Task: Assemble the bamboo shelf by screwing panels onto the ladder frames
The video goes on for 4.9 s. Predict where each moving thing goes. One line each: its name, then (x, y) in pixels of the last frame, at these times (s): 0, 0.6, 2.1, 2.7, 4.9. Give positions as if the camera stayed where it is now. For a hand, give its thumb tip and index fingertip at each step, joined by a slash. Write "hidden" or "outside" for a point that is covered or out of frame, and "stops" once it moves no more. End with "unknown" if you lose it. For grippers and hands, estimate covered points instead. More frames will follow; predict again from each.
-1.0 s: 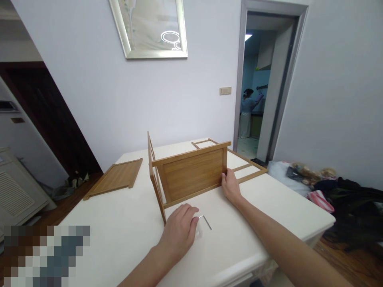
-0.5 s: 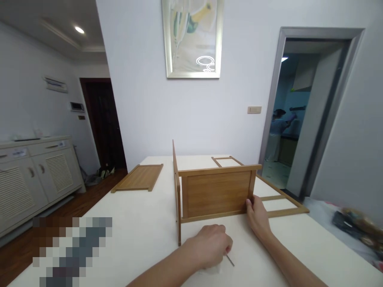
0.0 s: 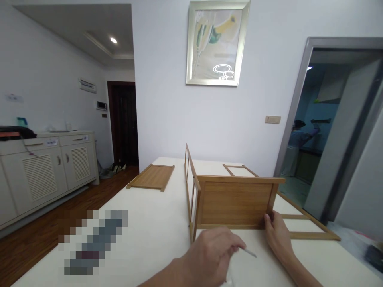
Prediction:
metal hex key: (249, 253) (181, 207) (256, 281) (253, 278) hidden
bamboo panel joined to ladder frame: (227, 203) (229, 202) (220, 200) (219, 203) (223, 206)
left hand: (231, 246)/(243, 248) (178, 206)/(181, 210) (248, 265)/(255, 276) (244, 267)/(253, 262) unknown
right hand: (265, 213)/(265, 210) (266, 214)/(270, 210) (249, 225)/(244, 221) (250, 227)/(244, 225) (243, 233)/(238, 233)

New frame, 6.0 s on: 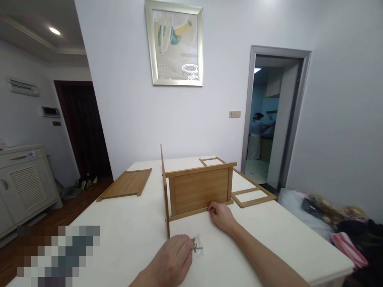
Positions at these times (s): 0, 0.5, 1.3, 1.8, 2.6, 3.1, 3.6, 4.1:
metal hex key: (197, 248) (149, 213) (151, 210) (155, 212) (165, 211) (166, 205) (158, 202) (151, 209)
left hand: (188, 251)/(196, 251) (148, 219)/(150, 216) (151, 211)/(151, 216) (154, 213)/(155, 217) (169, 209)/(166, 213) (170, 203)/(169, 206) (160, 203)/(160, 207) (150, 212)/(151, 217)
right hand: (213, 211)/(209, 211) (212, 211)/(209, 211) (196, 214)/(194, 215) (173, 218)/(171, 220) (175, 216)/(174, 217) (178, 219)/(173, 213) (178, 216)/(176, 213) (176, 212)/(172, 212)

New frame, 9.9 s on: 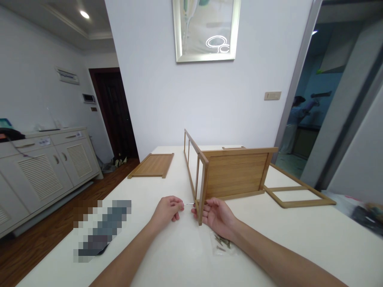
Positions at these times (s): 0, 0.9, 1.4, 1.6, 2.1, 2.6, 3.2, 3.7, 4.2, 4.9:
left hand: (184, 203)/(182, 204) (182, 205)/(181, 206) (186, 205)/(183, 207) (184, 197)/(185, 206) (182, 198)/(183, 212) (186, 205)/(183, 213) (184, 206)/(183, 211) (181, 206)/(184, 209) (184, 201)/(183, 211) (185, 202)/(183, 206)

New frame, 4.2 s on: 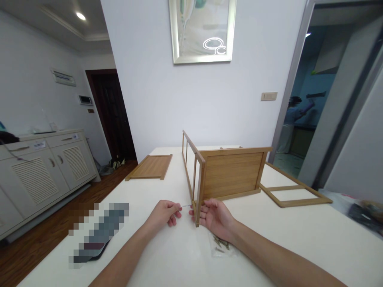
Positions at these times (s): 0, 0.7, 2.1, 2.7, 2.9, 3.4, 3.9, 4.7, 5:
left hand: (183, 202)/(181, 213) (183, 203)/(181, 208) (181, 207)/(183, 204) (181, 200)/(181, 213) (182, 201)/(182, 214) (184, 207)/(182, 215) (180, 208)/(179, 217) (180, 207)/(180, 213) (182, 205)/(183, 212)

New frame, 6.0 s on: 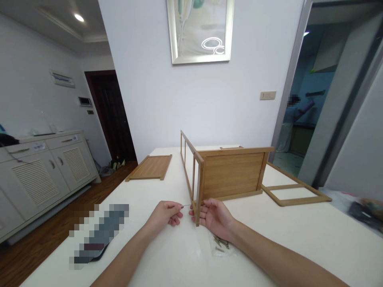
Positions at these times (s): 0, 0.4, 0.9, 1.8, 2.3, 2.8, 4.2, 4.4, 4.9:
metal hex key: (186, 206) (186, 206) (186, 205) (185, 205) (185, 204) (183, 206) (180, 215) (179, 212) (181, 210)
bamboo panel joined to ladder frame: (225, 175) (225, 174) (225, 174) (226, 174) (226, 175) (223, 176) (219, 179) stops
left hand: (184, 205)/(183, 208) (185, 206)/(183, 210) (181, 207)/(184, 211) (178, 205)/(178, 210) (176, 205)/(178, 210) (176, 205)/(177, 209) (189, 216)/(186, 219) (185, 212)/(184, 215) (188, 215)/(184, 218)
right hand: (204, 202)/(198, 203) (204, 203)/(197, 204) (204, 203)/(197, 203) (204, 202)/(199, 203) (204, 201)/(200, 202) (203, 201)/(198, 203) (213, 196)/(214, 197) (244, 175)/(243, 175) (262, 191)/(259, 181)

